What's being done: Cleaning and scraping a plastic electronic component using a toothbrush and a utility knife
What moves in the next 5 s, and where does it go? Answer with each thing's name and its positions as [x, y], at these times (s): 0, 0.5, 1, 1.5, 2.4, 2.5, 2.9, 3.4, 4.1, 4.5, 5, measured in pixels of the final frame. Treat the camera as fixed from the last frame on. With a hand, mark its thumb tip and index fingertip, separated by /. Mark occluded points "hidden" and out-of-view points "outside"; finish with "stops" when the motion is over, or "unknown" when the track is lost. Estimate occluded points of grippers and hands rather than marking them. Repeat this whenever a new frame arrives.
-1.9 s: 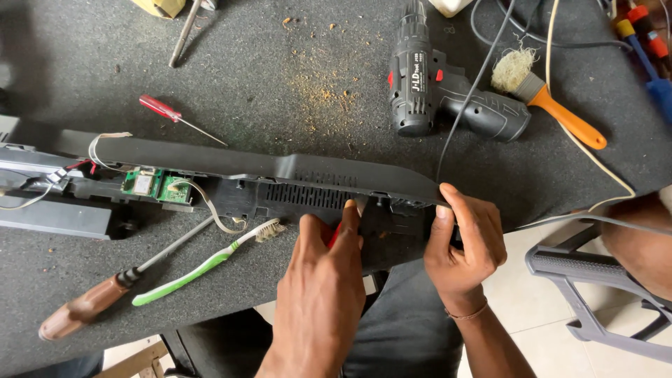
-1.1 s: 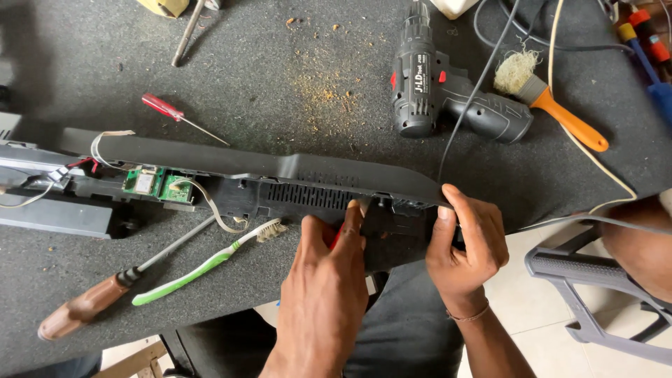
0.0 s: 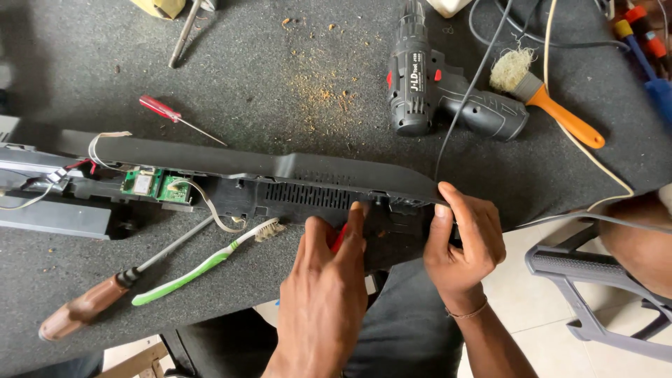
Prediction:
red utility knife: [337, 242] [347, 255] [349, 245] [357, 254] [368, 271] [365, 271] [370, 268] [372, 266] [372, 264] [372, 261] [375, 259]
left hand: [359, 256]/[359, 205] [364, 272]/[363, 221] [373, 256]/[365, 207] [362, 271]/[367, 216] [402, 269]/[373, 228] [394, 271]/[367, 229] [392, 267]/[367, 230] [387, 272]/[366, 227] [393, 265]/[368, 224] [387, 273]/[368, 223] [385, 272]/[369, 221]

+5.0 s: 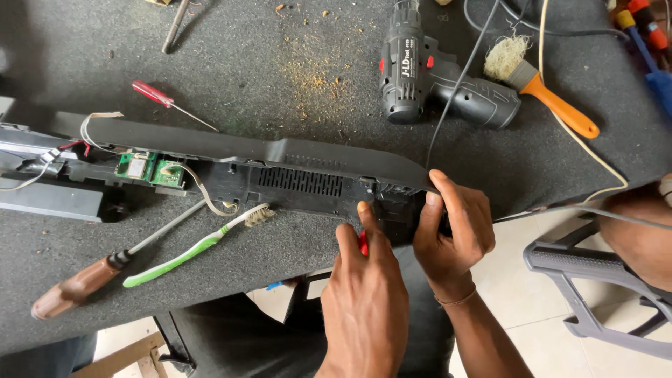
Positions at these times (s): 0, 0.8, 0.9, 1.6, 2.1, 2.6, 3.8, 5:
red utility knife: [364, 246] [366, 250] [371, 271] [214, 260] [209, 254] stops
green and white toothbrush: [200, 247] [200, 247] [200, 247] [200, 247] [200, 247] [200, 247] [189, 237] [282, 238]
left hand: [374, 258]/[359, 207] [374, 264]/[369, 210] [393, 273]/[388, 229] [252, 259]/[261, 222] [251, 252]/[243, 222] [124, 265]/[123, 234] [125, 266]/[139, 250] [250, 272]/[259, 254]
right hand: [438, 194]/[437, 175] [440, 193]/[439, 176] [441, 193]/[439, 176] [438, 184]/[439, 163] [436, 179]/[438, 158] [435, 178]/[437, 157] stops

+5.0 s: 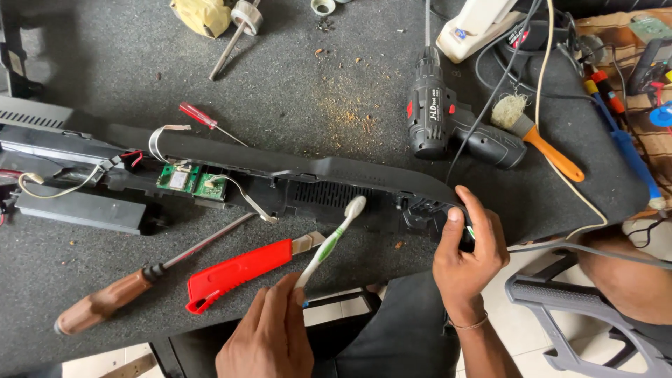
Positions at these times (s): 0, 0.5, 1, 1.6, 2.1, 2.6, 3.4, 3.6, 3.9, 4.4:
green and white toothbrush: [318, 258] [337, 254] [344, 259] [383, 257] [398, 290] [394, 290] [427, 307] [409, 273] [427, 319] [355, 295]
left hand: [292, 289]/[297, 272] [327, 267]/[324, 257] [339, 280]/[331, 266] [385, 280]/[377, 290] [394, 301]/[386, 329] [388, 301]/[383, 311] [424, 309]/[407, 327] [411, 283]/[398, 301] [415, 316]/[408, 351] [348, 323]/[353, 303]
right hand: [458, 209]/[461, 190] [458, 209]/[461, 190] [459, 211]/[462, 192] [460, 210]/[462, 192] [460, 212]/[462, 192] [462, 213]/[464, 191] [508, 241]/[468, 195] [512, 245]/[467, 194] [521, 250]/[466, 194] [498, 236]/[470, 194]

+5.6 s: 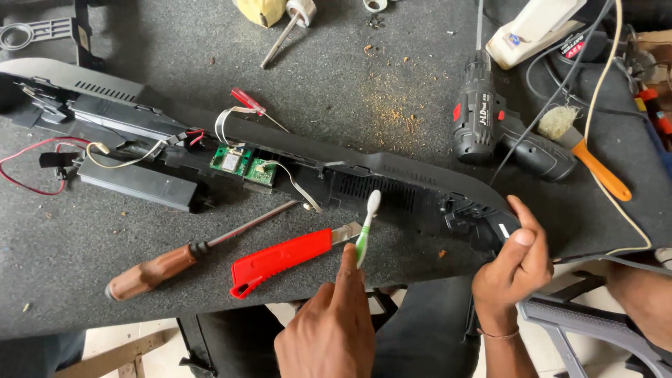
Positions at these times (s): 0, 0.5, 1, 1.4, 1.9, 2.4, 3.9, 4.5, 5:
green and white toothbrush: [360, 252] [369, 235] [415, 247] [414, 258] [410, 245] [416, 244] [419, 245] [418, 238] [427, 249]
left hand: [360, 279]/[349, 243] [372, 266]/[355, 228] [416, 273]/[404, 238] [412, 282]/[405, 255] [407, 272]/[400, 244] [415, 271]/[408, 243] [416, 272]/[411, 264] [420, 264]/[411, 262] [428, 278]/[413, 253]
right hand: [530, 233]/[514, 201] [532, 234]/[514, 203] [527, 231]/[514, 201] [521, 229]/[511, 200] [516, 227]/[512, 200] [514, 226]/[510, 202] [513, 220]/[507, 200] stops

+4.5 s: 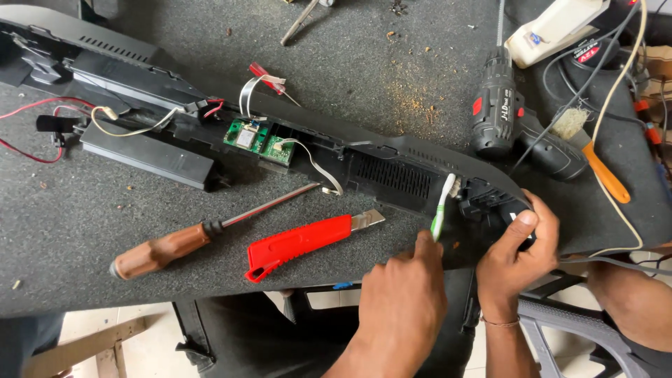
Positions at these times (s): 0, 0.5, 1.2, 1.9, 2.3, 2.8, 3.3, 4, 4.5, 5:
green and white toothbrush: [435, 229] [443, 240] [433, 233] [430, 234] [430, 237] [447, 252] [461, 260] [468, 251] [415, 210] [351, 225]
left hand: [436, 254]/[425, 253] [444, 268]/[429, 244] [435, 260]/[422, 235] [431, 259]/[417, 236] [429, 268]/[417, 241] [443, 280]/[433, 255] [454, 281]/[446, 257] [461, 272]/[456, 246] [414, 233]/[405, 238] [347, 248]/[340, 238]
right hand: [533, 214]/[525, 195] [532, 214]/[525, 196] [535, 215]/[527, 194] [534, 215]/[526, 195] [537, 215]/[526, 195] [536, 216]/[527, 196] [537, 215]/[527, 194] [542, 199]/[527, 185] [541, 193]/[529, 179] [543, 196]/[531, 181]

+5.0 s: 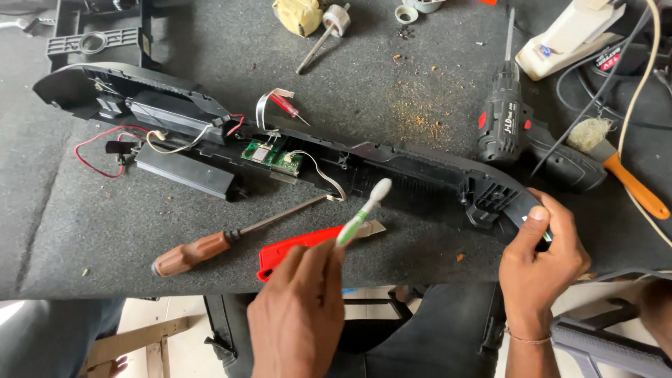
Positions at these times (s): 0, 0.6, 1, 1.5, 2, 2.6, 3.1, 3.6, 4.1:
green and white toothbrush: [346, 233] [277, 225] [238, 216] [230, 205] [242, 218] [272, 214] [245, 195] [222, 205] [198, 208]
left hand: [341, 255]/[337, 245] [273, 244]/[271, 244] [238, 239]/[236, 243] [232, 216]/[230, 241] [238, 240]/[237, 226] [262, 236]/[260, 224] [250, 232]/[234, 199] [227, 235]/[211, 208] [197, 240]/[188, 212]
right hand: [546, 210]/[536, 195] [545, 211]/[535, 196] [546, 209]/[535, 195] [544, 210]/[536, 193] [544, 208]/[534, 196] [526, 213]/[539, 199] [556, 244]/[554, 240] [554, 243]/[557, 242] [557, 254]/[555, 259]

